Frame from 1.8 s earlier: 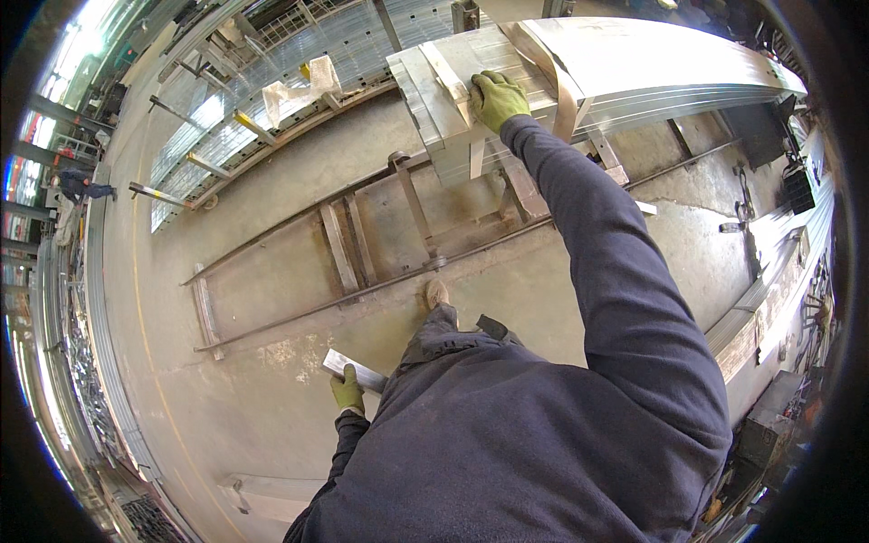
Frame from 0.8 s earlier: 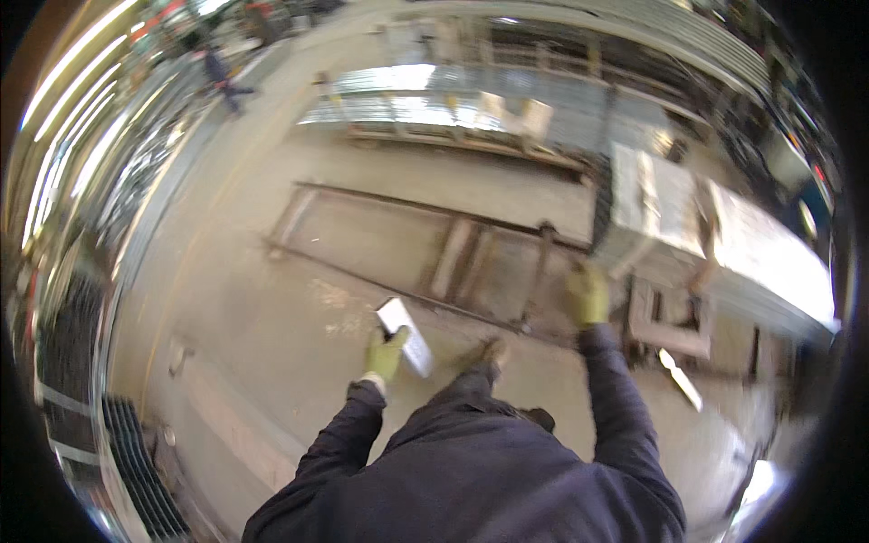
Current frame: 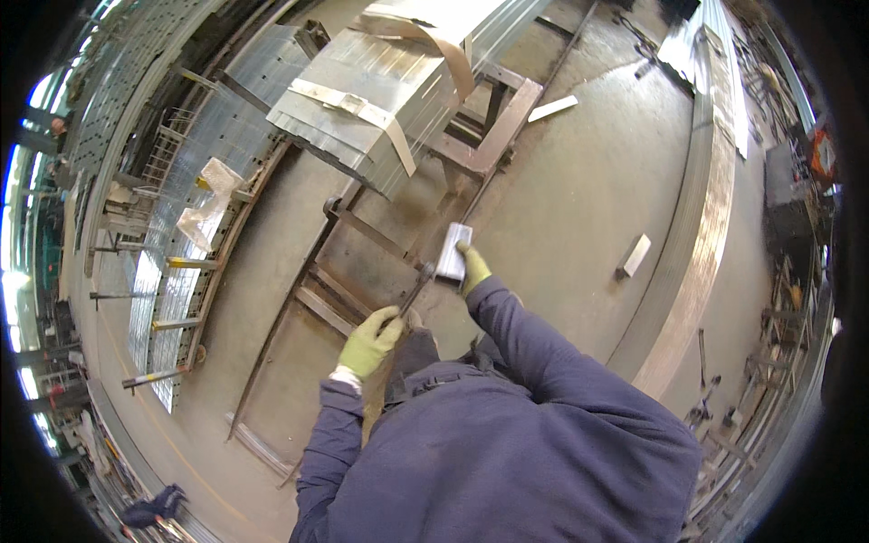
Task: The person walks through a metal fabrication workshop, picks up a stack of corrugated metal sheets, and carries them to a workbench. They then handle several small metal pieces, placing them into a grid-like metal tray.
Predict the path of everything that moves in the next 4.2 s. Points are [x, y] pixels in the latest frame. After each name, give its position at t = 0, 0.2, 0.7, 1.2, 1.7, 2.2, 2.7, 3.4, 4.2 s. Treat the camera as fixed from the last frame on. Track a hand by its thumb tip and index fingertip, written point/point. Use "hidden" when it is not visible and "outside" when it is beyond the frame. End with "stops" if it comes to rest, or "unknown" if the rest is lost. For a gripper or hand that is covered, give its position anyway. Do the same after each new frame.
short square metal tube: [454, 254] [478, 250] [420, 215] [425, 204] [473, 185] [420, 163] [369, 95] [287, 63] [299, 104]
left hand: [394, 327]/[391, 313] [324, 381]/[318, 376] [310, 411]/[311, 410] [319, 403]/[318, 401] [343, 387]/[344, 386] [333, 390]/[337, 391] [366, 395]/[372, 398] [380, 411]/[391, 412] [350, 372]/[363, 372]
right hand: [457, 242]/[446, 247] [490, 241]/[482, 240] [433, 202]/[422, 203] [437, 185]/[428, 187] [476, 173]/[464, 176] [428, 157]/[452, 155] [361, 98]/[365, 50] [278, 70]/[272, 56] [307, 117]/[310, 109]

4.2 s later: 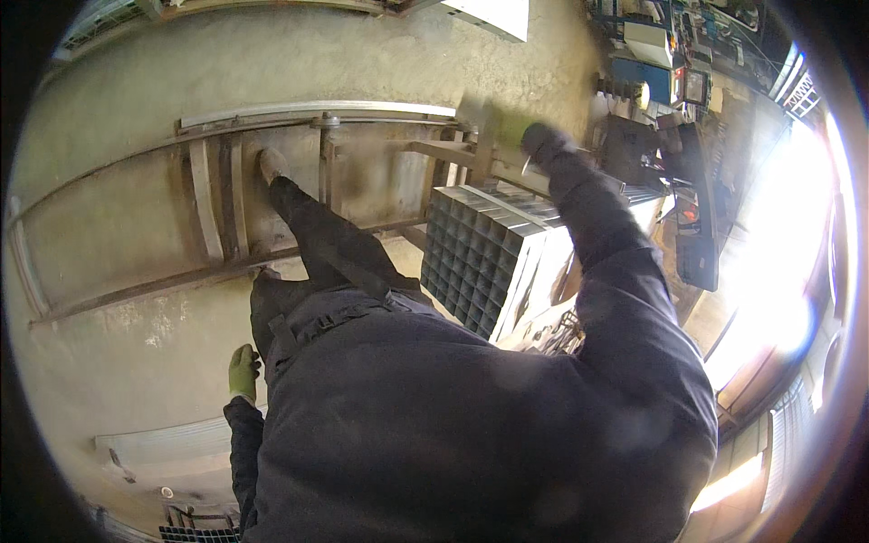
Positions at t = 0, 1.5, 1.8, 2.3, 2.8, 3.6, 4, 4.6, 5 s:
short square metal tube: [494, 122] [507, 163] [553, 212] [459, 342] [374, 399] [437, 406] [484, 382] [538, 348] [519, 328]
left hand: [249, 348]/[252, 344] [244, 351]/[243, 345] [223, 338]/[224, 335] [214, 333]/[214, 333] [301, 339]/[291, 331] [448, 317]/[441, 313] [502, 285]/[495, 285] [540, 279]/[533, 277] [566, 247]/[559, 243]
right hand: [484, 152]/[485, 128] [501, 184]/[495, 154] [538, 238]/[574, 201] [458, 352]/[472, 335] [379, 394]/[369, 394] [446, 408]/[432, 405] [423, 374]/[408, 380] [546, 345]/[535, 346] [524, 323]/[510, 329]

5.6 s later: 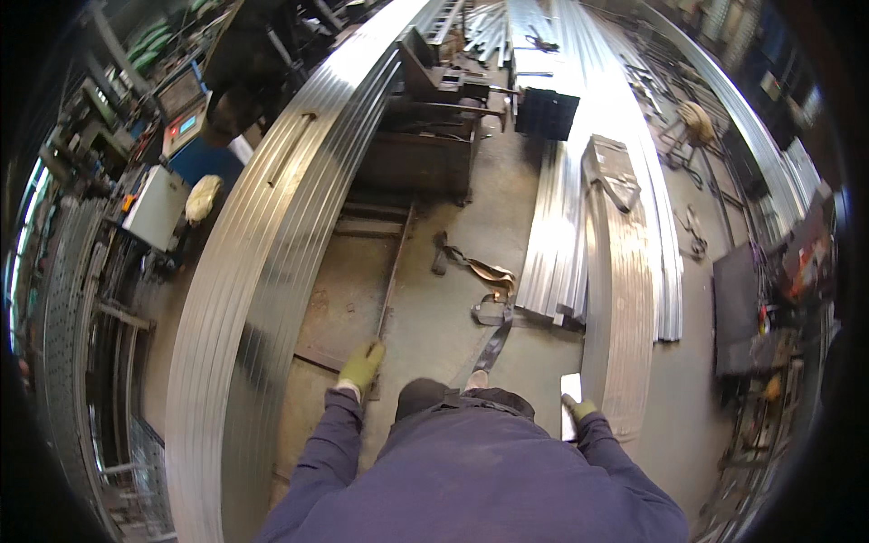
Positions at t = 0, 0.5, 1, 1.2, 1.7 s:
short square metal tube: [570, 406] [568, 346] [537, 364] [569, 294] [618, 206]
hammer: [291, 148] [291, 148] [293, 147] [334, 120] [476, 76]
left hand: [379, 346]/[373, 343] [293, 157]/[275, 150] [291, 144]/[279, 155] [333, 115]/[325, 126] [476, 69]/[474, 76]
right hand: [563, 397]/[577, 404] [563, 330]/[572, 349] [535, 346]/[536, 375] [566, 279]/[572, 301] [615, 194]/[622, 208]

